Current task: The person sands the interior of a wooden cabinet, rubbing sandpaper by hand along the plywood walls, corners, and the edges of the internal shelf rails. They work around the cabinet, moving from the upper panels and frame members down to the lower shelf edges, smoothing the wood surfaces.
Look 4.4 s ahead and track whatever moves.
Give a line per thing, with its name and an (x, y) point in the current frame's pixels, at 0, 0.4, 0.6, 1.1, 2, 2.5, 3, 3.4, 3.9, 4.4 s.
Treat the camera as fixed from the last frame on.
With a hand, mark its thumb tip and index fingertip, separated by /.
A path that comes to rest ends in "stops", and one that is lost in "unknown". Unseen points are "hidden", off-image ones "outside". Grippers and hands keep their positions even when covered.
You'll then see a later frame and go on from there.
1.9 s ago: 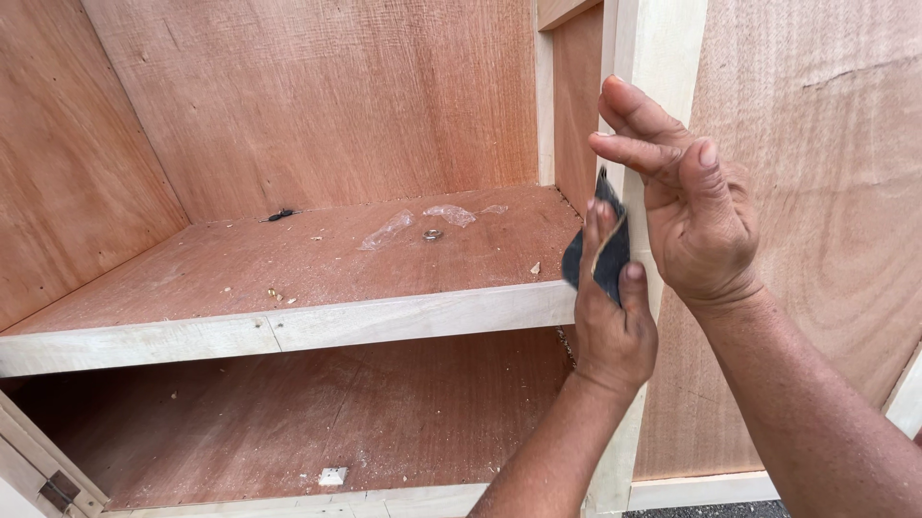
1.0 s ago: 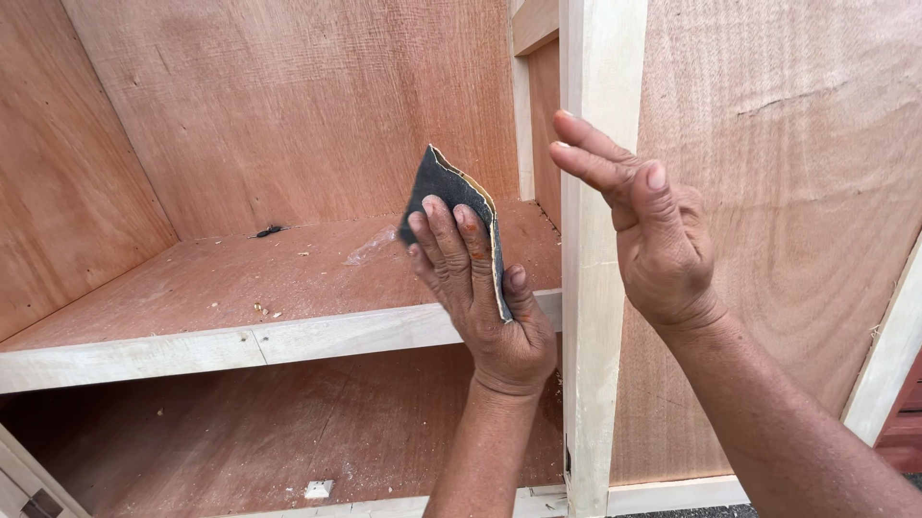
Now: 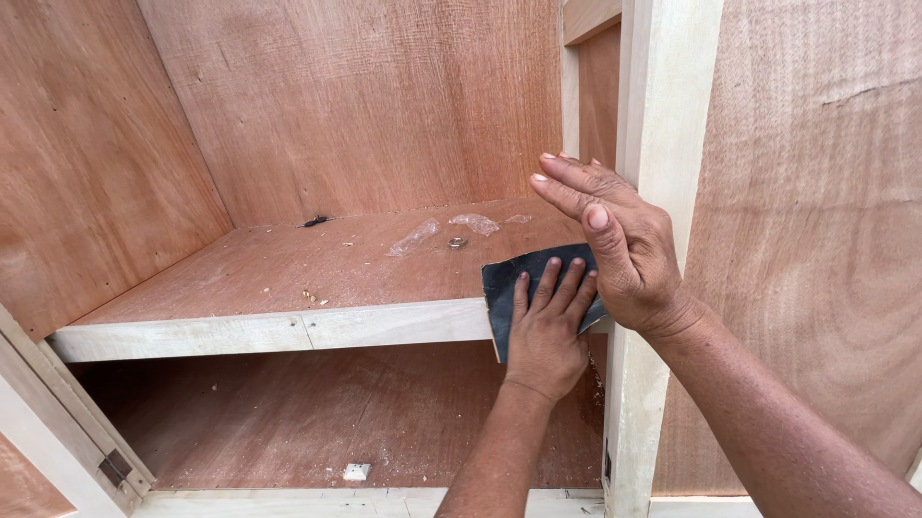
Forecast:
dark folded sandpaper sheet: (539, 298) (537, 304) (446, 312) (376, 306) (213, 337) (170, 338) (172, 337) (187, 337) (134, 340) (142, 323)
left hand: (566, 320)/(574, 266) (575, 314)/(570, 273) (517, 297)/(511, 274) (432, 298)/(427, 263) (254, 321)/(252, 301) (219, 320)/(214, 306) (218, 315)/(214, 301) (221, 312)/(212, 299) (181, 307)/(172, 296) (178, 296)/(183, 299)
right hand: (593, 206)/(542, 184) (598, 208)/(541, 187) (608, 204)/(544, 189) (557, 202)/(508, 184) (234, 249)/(250, 222) (243, 253)/(257, 234) (247, 266)/(258, 265) (246, 268)/(256, 269) (249, 270)/(257, 276) (215, 305)/(213, 300)

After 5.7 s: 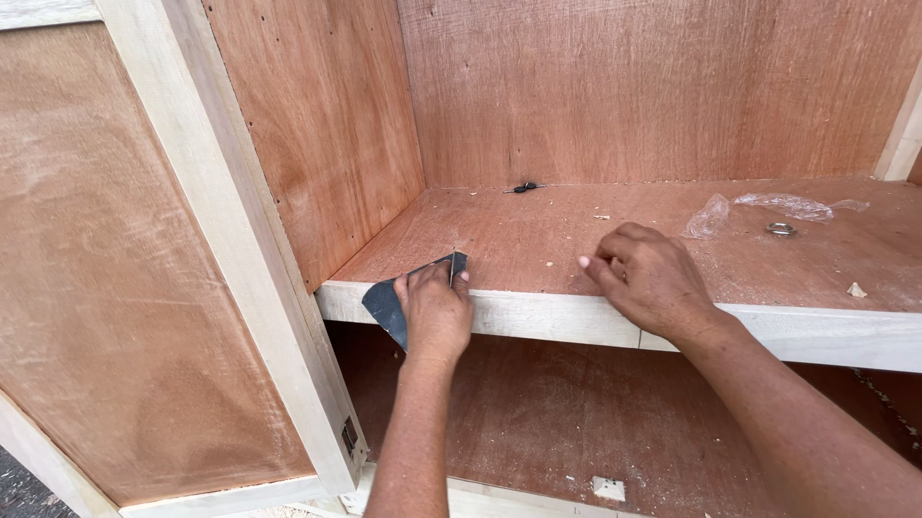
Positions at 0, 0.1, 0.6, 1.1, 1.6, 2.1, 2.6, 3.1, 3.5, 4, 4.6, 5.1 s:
dark folded sandpaper sheet: (412, 296) (410, 290) (468, 262) (484, 261) (496, 262) (465, 260) (437, 257) (426, 254) (444, 256) (409, 257) (588, 260) (600, 259)
left hand: (463, 269)/(453, 264) (462, 274)/(454, 261) (479, 278)/(488, 266) (489, 286)/(500, 279) (492, 290)/(504, 281) (466, 291)/(480, 285) (437, 288)/(449, 283) (430, 285)/(441, 282) (444, 287)/(457, 284) (411, 283)/(425, 278) (588, 290)/(612, 288) (604, 294)/(634, 287)
right hand: (571, 256)/(587, 268) (594, 251)/(610, 259) (622, 223)/(614, 234) (617, 233)/(611, 242) (623, 228)/(611, 243) (631, 227)/(619, 244) (627, 231)/(616, 246) (627, 233)/(617, 249) (620, 237)/(613, 254) (629, 232)/(617, 252) (680, 205)/(636, 218) (684, 204)/(639, 221)

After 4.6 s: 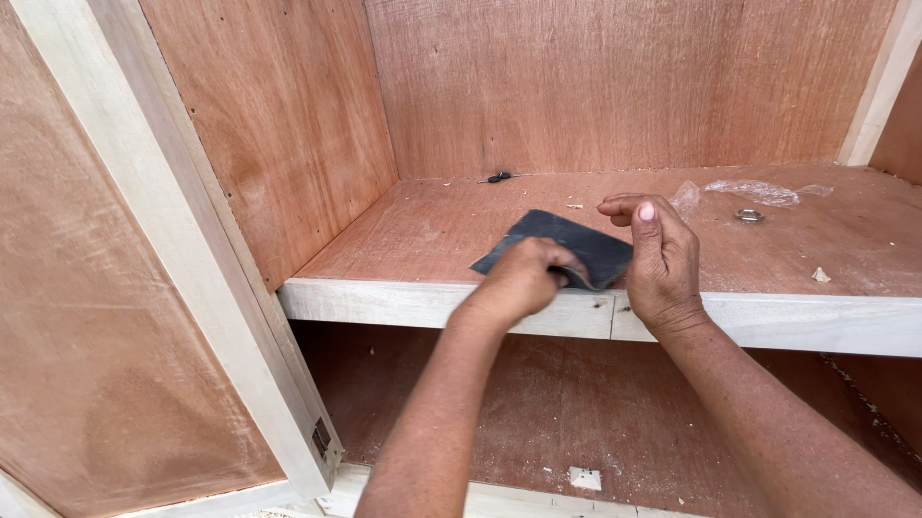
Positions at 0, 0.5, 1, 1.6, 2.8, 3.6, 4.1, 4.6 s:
dark folded sandpaper sheet: (558, 250) (570, 249) (389, 262) (511, 277) (405, 288) (357, 312) (340, 297) (389, 306)
left hand: (558, 281)/(582, 278) (574, 284)/(604, 277) (403, 283)/(410, 258) (561, 294)/(532, 273) (430, 273)/(401, 258) (362, 277)/(316, 291) (345, 274)/(304, 301) (390, 286)/(337, 313)
right hand: (645, 193)/(604, 206) (649, 192)/(606, 210) (626, 203)/(599, 224) (599, 216)/(590, 234) (577, 223)/(576, 246) (571, 229)/(576, 253) stops

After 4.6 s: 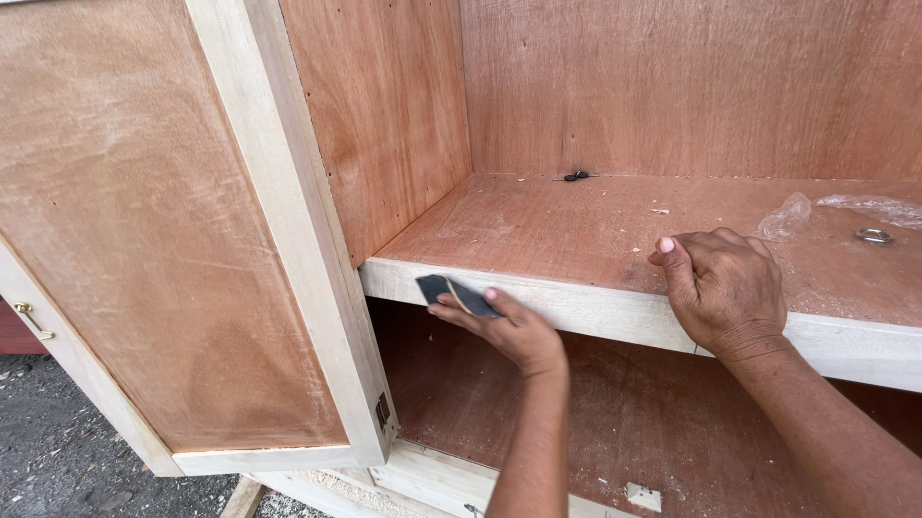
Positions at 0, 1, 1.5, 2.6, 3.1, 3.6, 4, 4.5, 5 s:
dark folded sandpaper sheet: (458, 298) (501, 307) (535, 298) (552, 291) (514, 292) (429, 290) (534, 300) (497, 300) (414, 281)
left hand: (462, 279)/(407, 299) (522, 286)/(465, 265) (566, 286)/(523, 244) (603, 291)/(567, 241) (561, 278)/(515, 237) (449, 269)/(399, 247) (579, 300)/(538, 252) (519, 288)/(461, 265) (447, 260)/(412, 227)
right hand: (659, 238)/(657, 265) (659, 238)/(657, 266) (667, 231)/(659, 259) (681, 230)/(663, 251) (680, 235)/(663, 256) (680, 233)/(662, 257) (690, 237)/(667, 259) (682, 238)/(664, 260) (698, 235)/(668, 228)

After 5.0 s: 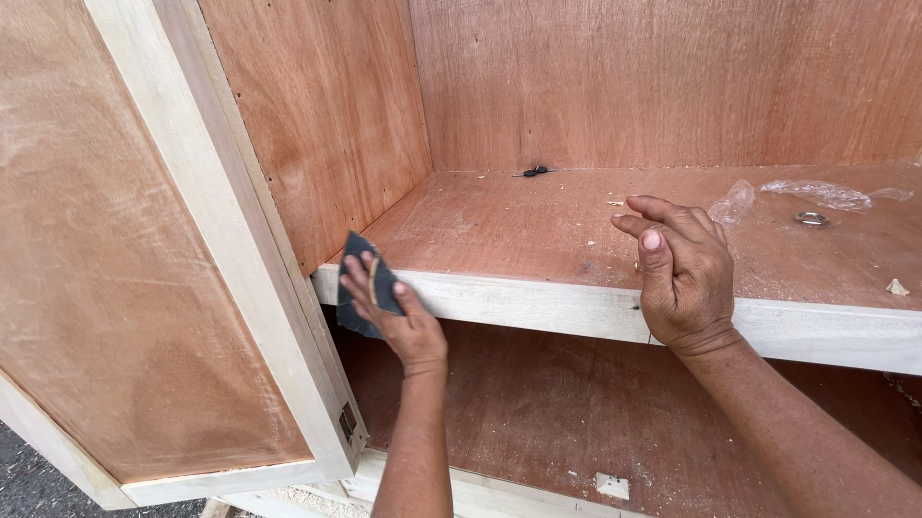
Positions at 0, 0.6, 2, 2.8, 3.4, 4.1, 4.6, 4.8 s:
dark folded sandpaper sheet: (369, 288) (524, 287) (506, 287) (484, 307) (554, 301) (655, 312) (440, 293) (597, 301)
left hand: (401, 264)/(364, 231) (581, 291)/(569, 237) (582, 289)/(562, 236) (546, 310)/(526, 263) (605, 310)/(604, 257) (716, 322)/(692, 267) (472, 283)/(422, 252) (657, 301)/(622, 246)
right hand: (645, 229)/(619, 222) (701, 212)/(664, 206) (845, 195)/(807, 222) (840, 197)/(803, 227) (860, 194)/(810, 234) (851, 198)/(806, 236) (834, 202)/(800, 241) (838, 201)/(803, 241)

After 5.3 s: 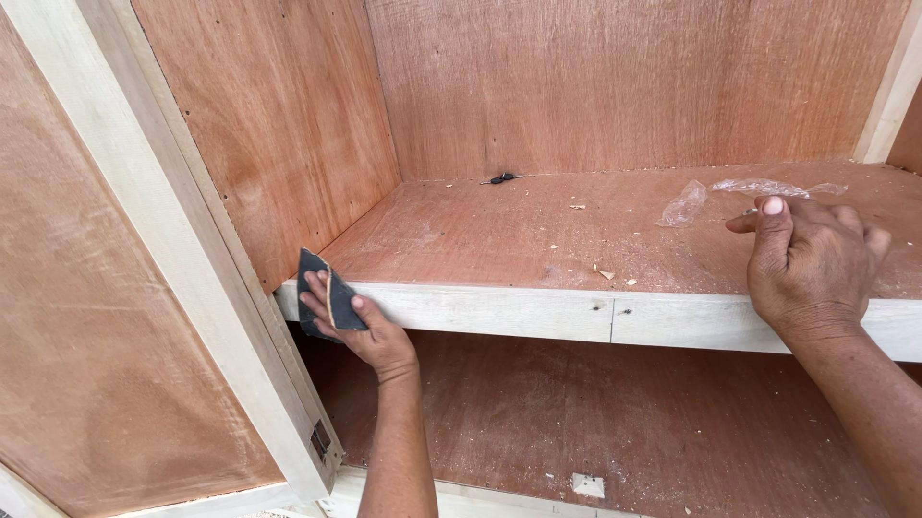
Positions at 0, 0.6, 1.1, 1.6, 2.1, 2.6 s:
dark folded sandpaper sheet: (327, 298) (379, 297) (434, 308) (312, 295) (578, 313) (309, 300)
left hand: (353, 276)/(308, 248) (410, 284)/(367, 250) (458, 294)/(407, 265) (329, 267)/(283, 250) (634, 316)/(605, 265) (315, 282)/(267, 278)

